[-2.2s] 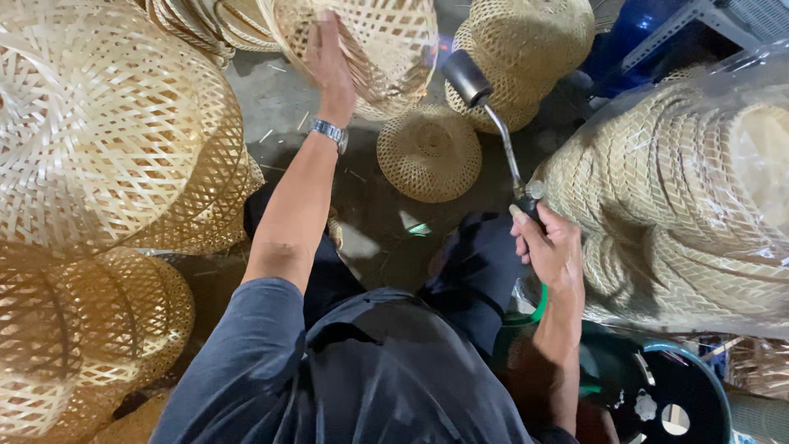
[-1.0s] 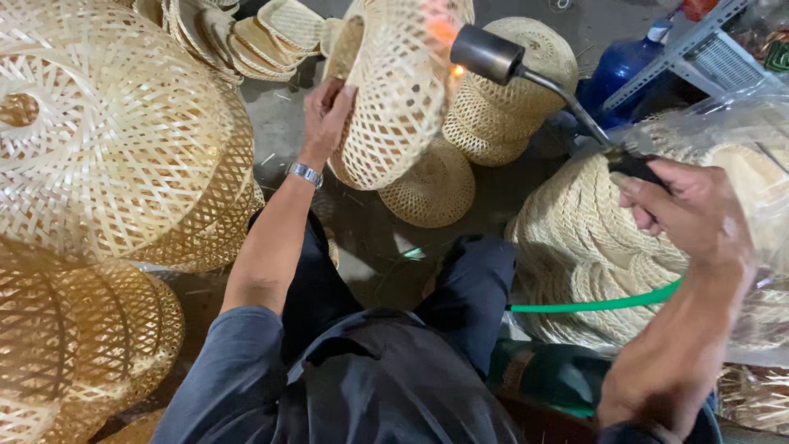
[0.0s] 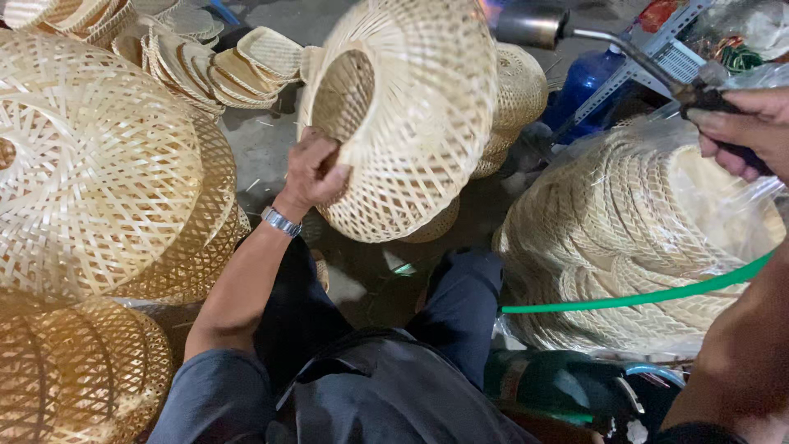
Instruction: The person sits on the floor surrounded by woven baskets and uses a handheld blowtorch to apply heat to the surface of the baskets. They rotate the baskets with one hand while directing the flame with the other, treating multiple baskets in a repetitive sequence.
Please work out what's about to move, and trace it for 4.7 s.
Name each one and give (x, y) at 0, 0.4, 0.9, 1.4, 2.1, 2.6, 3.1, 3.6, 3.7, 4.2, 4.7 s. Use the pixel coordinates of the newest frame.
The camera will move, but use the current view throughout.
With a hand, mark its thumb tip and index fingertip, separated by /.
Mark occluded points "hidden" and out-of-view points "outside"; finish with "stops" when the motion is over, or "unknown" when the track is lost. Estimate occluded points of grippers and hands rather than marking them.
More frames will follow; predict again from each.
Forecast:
blowtorch with green hose: (635, 54) (631, 80) (606, 89) (590, 92) (522, 151) (525, 126) (542, 90) (508, 98) (517, 103) (494, 152) (497, 136)
round woven bamboo basket: (401, 117) (364, 127) (333, 103) (323, 102) (310, 75) (302, 90) hidden hidden hidden (331, 90) (333, 97)
left hand: (347, 165)/(338, 149) (297, 141)/(319, 126) (296, 149)/(321, 138) (284, 147)/(315, 133) (255, 109)/(278, 77) (256, 114)/(295, 97) unknown
right hand: (699, 118)/(708, 145) (689, 136)/(693, 164) (666, 144)/(667, 163) (639, 137)/(642, 156) (584, 201)/(580, 210) (576, 184)/(571, 194) (575, 143)/(574, 160) (565, 157)/(566, 176) (561, 164)/(563, 185) (551, 220)/(546, 228) (548, 206)/(545, 215)

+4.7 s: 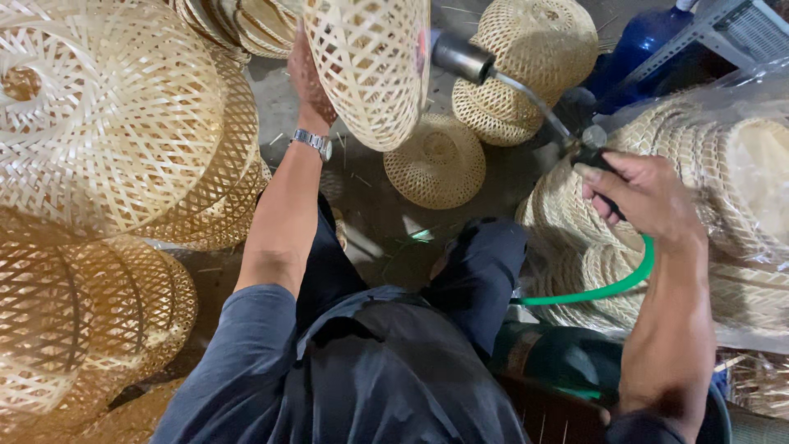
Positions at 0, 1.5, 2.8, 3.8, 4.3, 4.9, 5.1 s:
blowtorch with green hose: (539, 105) (588, 80) (592, 73) (556, 124) (596, 75) (547, 133) (536, 163)
round woven bamboo basket: (367, 55) (355, 94) (373, 101) (373, 84) (358, 99) (361, 73) (365, 77)
left hand: (316, 40)/(319, 14) (306, 97)/(328, 86) (316, 102)/(337, 92) (311, 84)/(338, 77) (302, 106)/(328, 97) (311, 73)/(333, 58) (315, 89)/(338, 77)
right hand: (587, 183)/(581, 192) (625, 145)/(617, 153) (630, 141)/(625, 158) (618, 181)/(609, 181) (642, 129)/(637, 139) (597, 201)/(594, 215) (596, 204)/(590, 209)

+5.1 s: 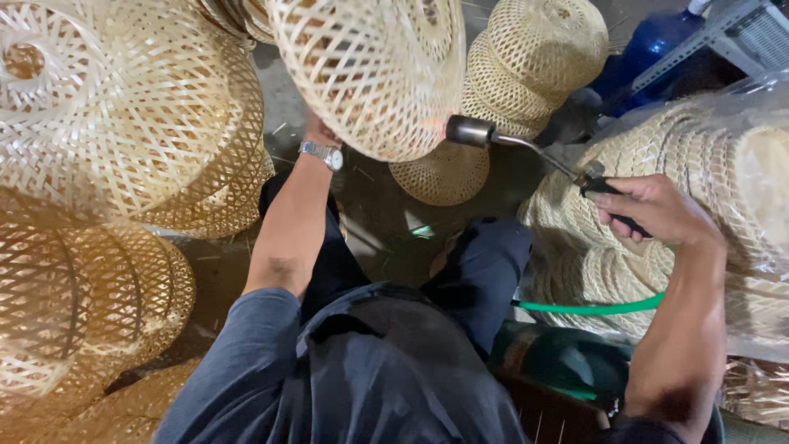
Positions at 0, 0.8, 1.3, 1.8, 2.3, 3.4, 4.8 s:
blowtorch with green hose: (542, 153) (568, 56) (601, 61) (522, 142) (560, 96) (512, 55) (484, 78)
round woven bamboo basket: (370, 62) (390, 72) (389, 84) (374, 63) (387, 62) (400, 69) (311, 62)
left hand: (318, 73)/(342, 61) (335, 57)/(356, 38) (322, 89)/(345, 78) (306, 31)/(334, 14) (373, 57)/(359, 38) (404, 126)/(405, 119) (326, 120)/(327, 97)
right hand: (602, 195)/(595, 201) (630, 135)/(623, 142) (629, 118)/(625, 133) (583, 189)/(578, 196) (597, 167)/(593, 180) (534, 127)/(544, 137) (495, 124)/(501, 130)

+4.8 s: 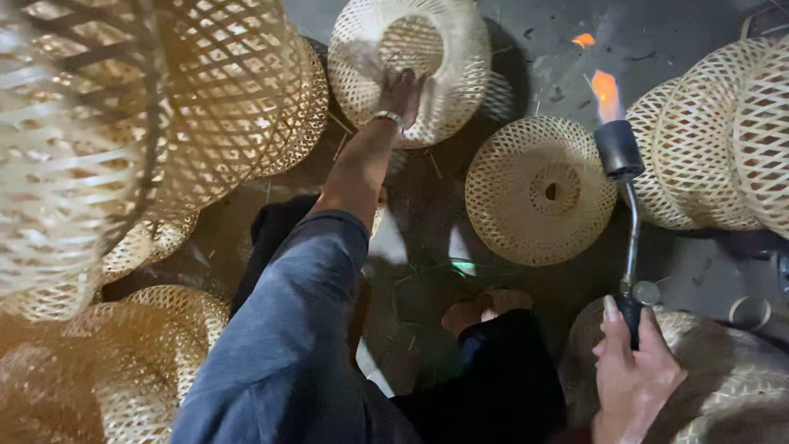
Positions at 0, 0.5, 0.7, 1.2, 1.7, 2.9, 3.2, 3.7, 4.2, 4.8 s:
blowtorch with green hose: (635, 222) (645, 219) (607, 254) (511, 297) (522, 269) (632, 210) (612, 246) (599, 276) (632, 243) (612, 174)
round woven bamboo basket: (409, 68) (364, 86) stops
round woven bamboo basket: (541, 191) (541, 191) (519, 169) (505, 189) (537, 195) stops
left hand: (411, 107)/(423, 77) (456, 185)/(457, 148) (465, 212)/(458, 173) (449, 215)/(441, 211) (452, 230)/(455, 215) (510, 169)/(515, 141) (514, 167)/(503, 162) (518, 166)/(497, 172) (514, 171)/(486, 173) (507, 166)/(491, 166)
right hand: (611, 304)/(615, 306) (599, 303)/(602, 303) (567, 328)/(568, 329) (503, 332)/(511, 347) (517, 305)/(525, 315) (618, 233)/(630, 250) (604, 277)/(608, 294) (593, 307)/(593, 320) (616, 262)/(621, 277) (613, 211)/(617, 216)

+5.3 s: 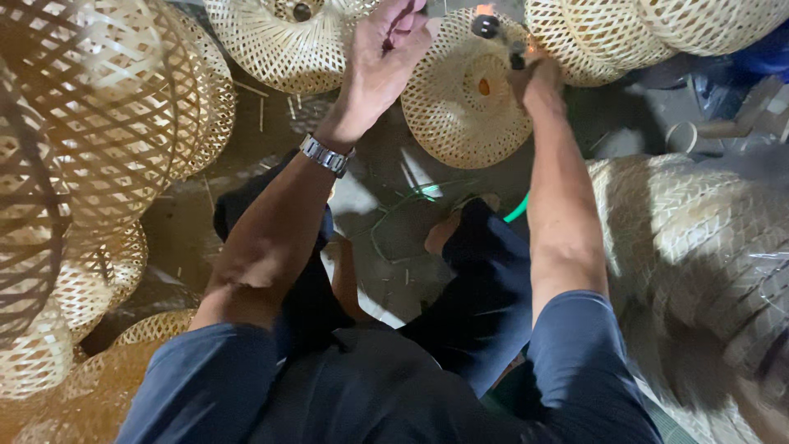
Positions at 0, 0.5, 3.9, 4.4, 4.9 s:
blowtorch with green hose: (505, 46) (515, 67) (507, 182) (521, 177) (550, 162)
left hand: (427, 27)/(416, 30) (426, 25)/(398, 35) unknown
right hand: (528, 57)/(522, 62) (511, 90)/(524, 83) (488, 207)/(481, 211) (511, 187)/(507, 197) (544, 178)/(542, 186)

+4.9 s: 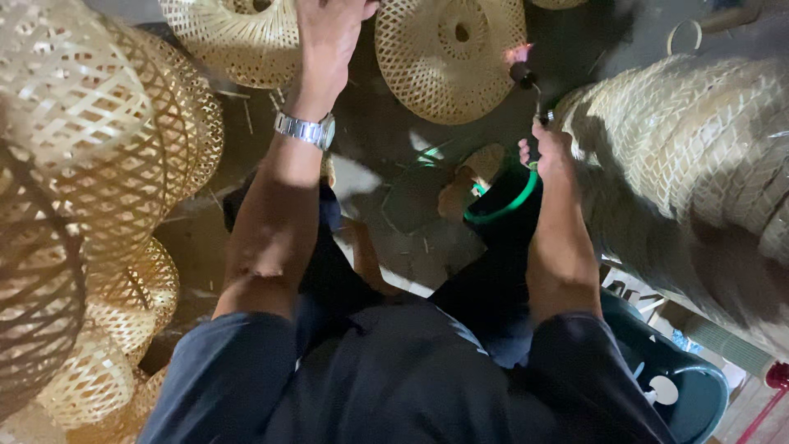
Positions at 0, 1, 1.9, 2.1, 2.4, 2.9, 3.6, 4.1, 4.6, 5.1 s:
blowtorch with green hose: (538, 101) (535, 55) (485, 80) (502, 50) (503, 14) outside outside outside (601, 59) (581, 109)
round woven bamboo basket: (450, 44) (450, 44) (450, 44) (450, 44) (450, 44) (437, 29) (420, 68) outside outside outside
left hand: outside outside outside (372, 0)/(364, 2) (399, 89)/(389, 97) (441, 93)/(438, 58) (400, 140)/(408, 85) (363, 1)/outside outside outside
right hand: (535, 119)/(534, 128) (532, 70)/(536, 82) (496, 105)/(509, 111) (509, 96)/(523, 96) (496, 67)/(515, 50) (500, 60)/(524, 37) (511, 62)/(531, 44) (642, 79)/(635, 65) (585, 191)/(585, 166) (563, 228)/(557, 213)

